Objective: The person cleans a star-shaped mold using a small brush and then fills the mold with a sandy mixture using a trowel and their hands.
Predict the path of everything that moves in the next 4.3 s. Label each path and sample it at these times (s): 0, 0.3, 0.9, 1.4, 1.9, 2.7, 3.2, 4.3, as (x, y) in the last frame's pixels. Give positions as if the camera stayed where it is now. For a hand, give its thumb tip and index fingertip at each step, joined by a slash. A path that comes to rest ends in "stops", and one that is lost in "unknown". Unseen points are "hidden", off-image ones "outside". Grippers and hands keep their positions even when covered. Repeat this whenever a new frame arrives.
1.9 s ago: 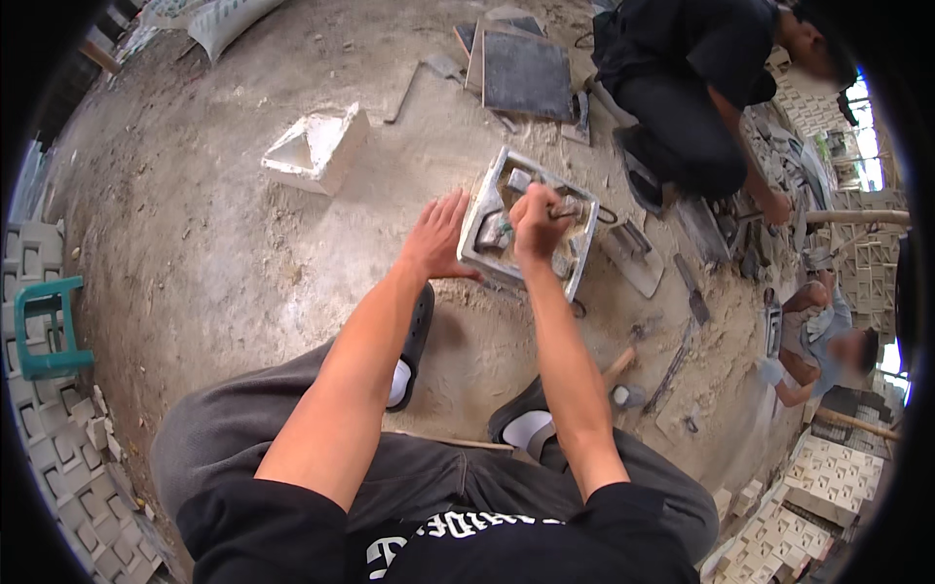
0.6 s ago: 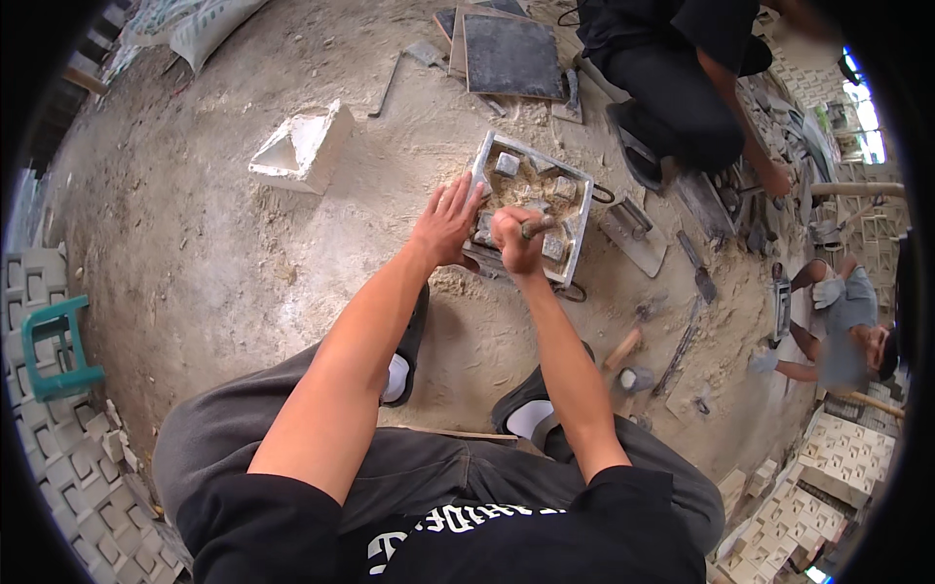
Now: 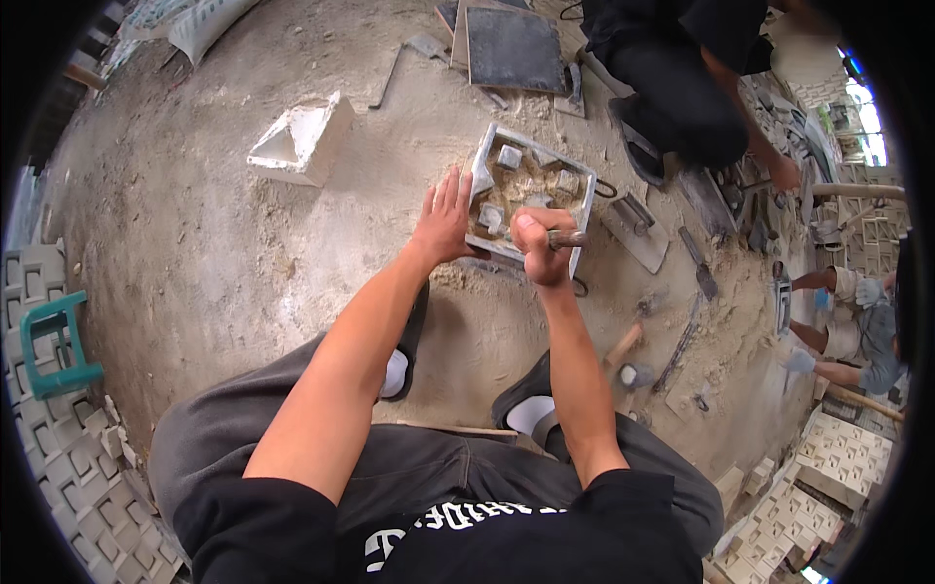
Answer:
small brush tool with green-wrapped handle: (544, 238) (528, 230) (630, 252) (622, 252) (585, 203) (551, 189) (542, 184) (566, 202)
left hand: (487, 259)/(465, 173) (488, 270)/(468, 182) (534, 240)/(524, 180) (532, 252)/(514, 175) (511, 259)/(476, 177) (509, 271)/(471, 182) stops
right hand: (520, 220)/(529, 243) (513, 213)/(516, 239) (674, 239)/(655, 262) (660, 228)/(644, 258) (599, 170)/(591, 201) (560, 165)/(560, 195) (529, 168)/(530, 197) (556, 175)/(542, 202)

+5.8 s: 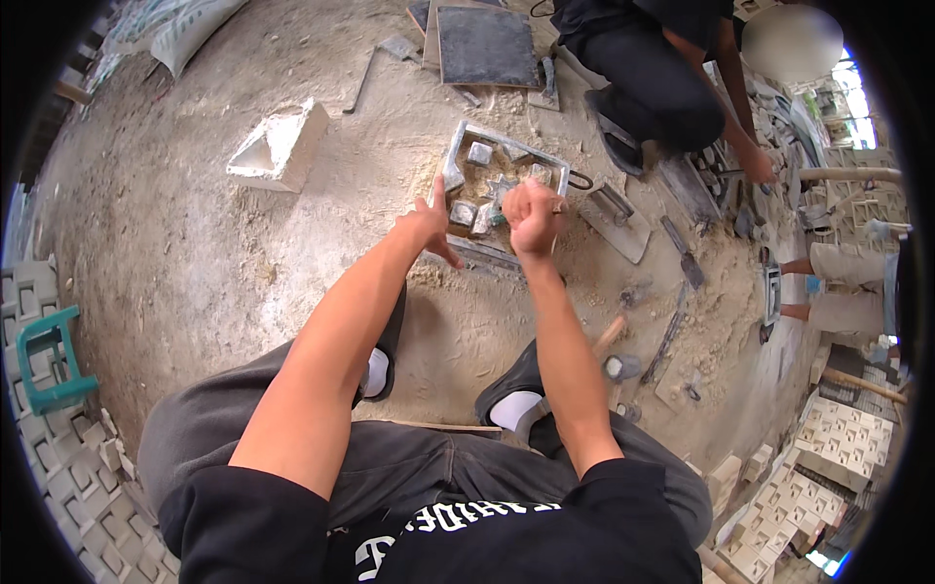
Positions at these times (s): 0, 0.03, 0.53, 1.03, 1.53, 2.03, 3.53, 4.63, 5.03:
small brush tool with green-wrapped handle: (514, 213) (517, 215) (508, 207) (511, 211) (522, 232) (548, 250) (586, 253) (538, 223) (547, 237)
left hand: (458, 271)/(434, 181) (456, 271)/(433, 182) (451, 269)/(429, 178) (455, 272)/(431, 181) (472, 273)/(466, 196) (487, 249)/(473, 169) (498, 270)/(504, 208) (476, 264)/(469, 189) (476, 262)/(469, 187)
right hand: (537, 179)/(533, 218) (540, 179)/(536, 218) (519, 173)/(518, 211) (516, 178)/(516, 215) (542, 205)/(531, 242) (595, 221)/(578, 257) (657, 230)/(631, 260) (541, 184)/(539, 223) (547, 202)/(539, 230)

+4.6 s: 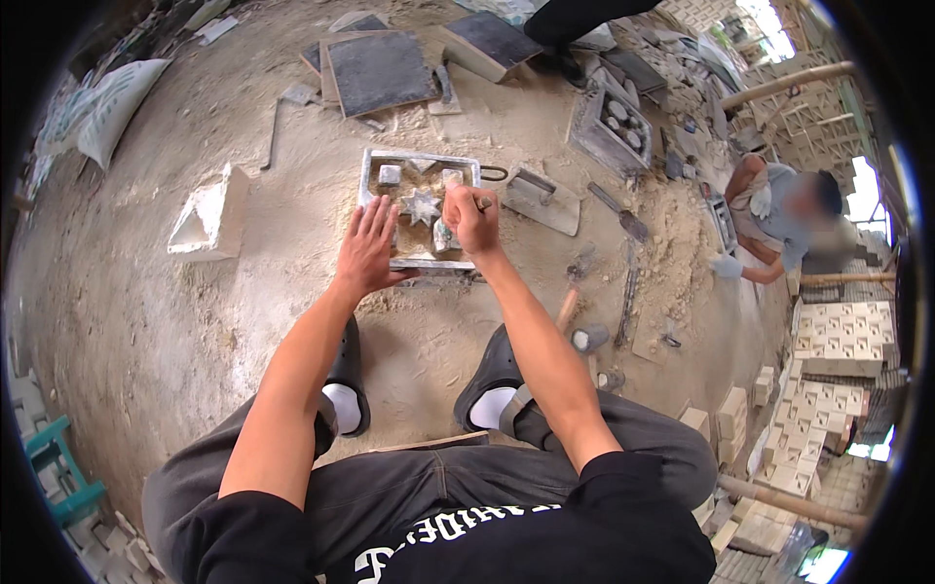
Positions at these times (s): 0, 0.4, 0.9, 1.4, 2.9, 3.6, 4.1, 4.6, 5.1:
small brush tool with green-wrapped handle: (460, 219) (471, 230) (504, 232) (502, 234) (476, 198) (454, 216) (456, 215) (453, 213) (449, 223)
right hand: (454, 182)/(461, 219) (462, 196)/(463, 226) (541, 204)/(519, 242) (497, 207)/(504, 239) (471, 175)/(478, 202) (453, 182)/(447, 198) (465, 173)/(468, 213) (452, 188)/(459, 220) (443, 195)/(456, 225)

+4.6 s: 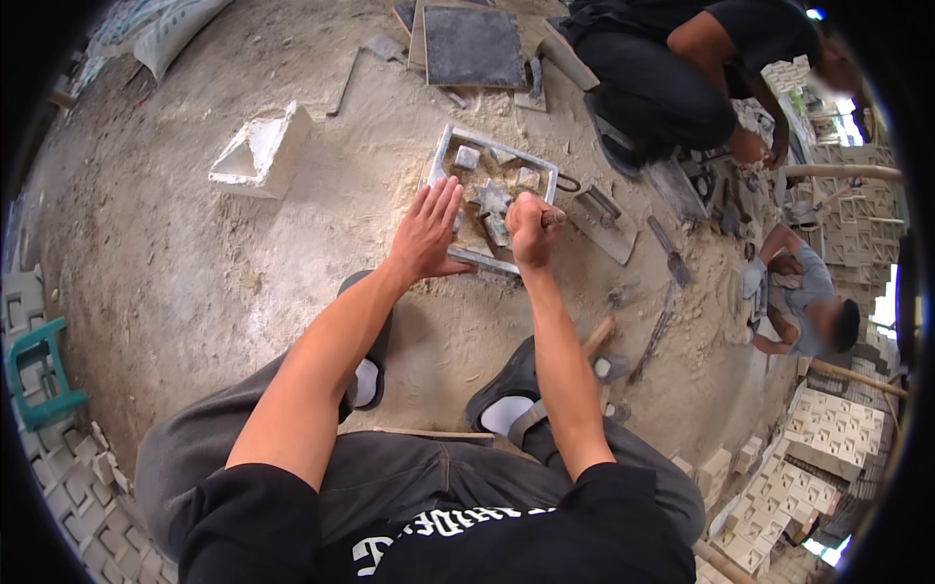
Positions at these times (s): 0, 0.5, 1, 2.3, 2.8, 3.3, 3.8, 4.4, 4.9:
small brush tool with green-wrapped handle: (523, 220) (517, 230) (521, 206) (487, 162) (511, 156) (509, 151) (517, 146) (559, 130) (569, 148)
right hand: (528, 195)/(527, 229) (518, 201)/(522, 234) (526, 174)/(527, 213) (498, 120)/(497, 160) (531, 113)/(524, 143) (520, 105)/(505, 134) (519, 113)/(514, 147) (565, 91)/(549, 130) (586, 113)/(562, 138)

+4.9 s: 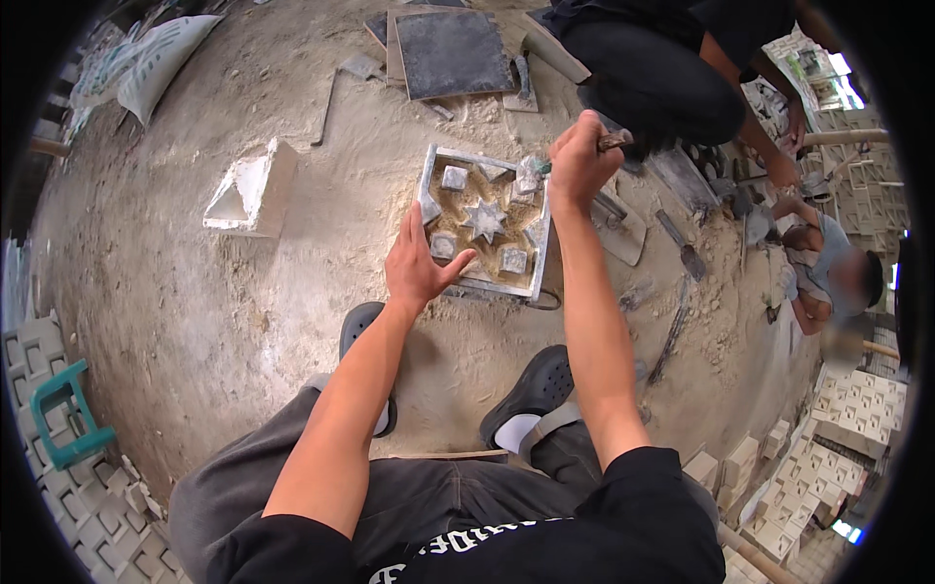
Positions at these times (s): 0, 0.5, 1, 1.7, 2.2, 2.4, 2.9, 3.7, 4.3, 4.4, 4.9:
small brush tool with green-wrapped handle: (567, 158) (591, 176) (578, 185) (564, 205) (583, 213) (553, 222) (550, 218) (552, 210) (566, 239) (541, 250) (541, 251)
right hand: (581, 117)/(558, 147) (612, 131)/(601, 173) (579, 154)/(584, 193) (595, 164)/(575, 194) (602, 172)/(590, 210) (561, 187)/(553, 220) (555, 180)/(552, 213) (563, 172)/(557, 206) (588, 196)/(572, 231) (567, 207)/(548, 235) (560, 212)/(546, 241)

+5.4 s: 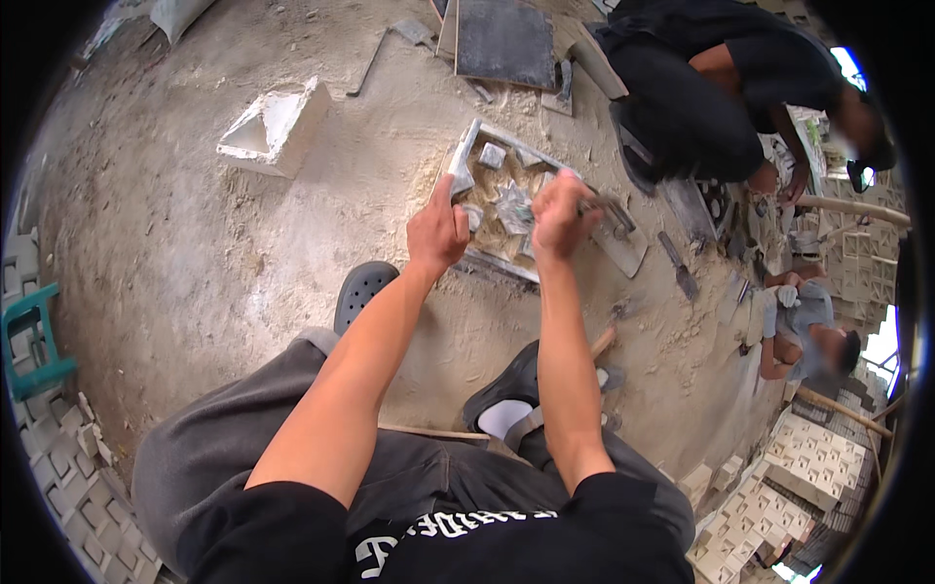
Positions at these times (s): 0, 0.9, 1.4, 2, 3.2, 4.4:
small brush tool with green-wrapped handle: (546, 210) (534, 152) (566, 161) (560, 186) (575, 149) (519, 147)
right hand: (566, 170)/(557, 204) (548, 108)/(537, 138) (596, 117)/(578, 154) (571, 149)/(560, 189) (577, 111)/(570, 147) (541, 96)/(541, 136)

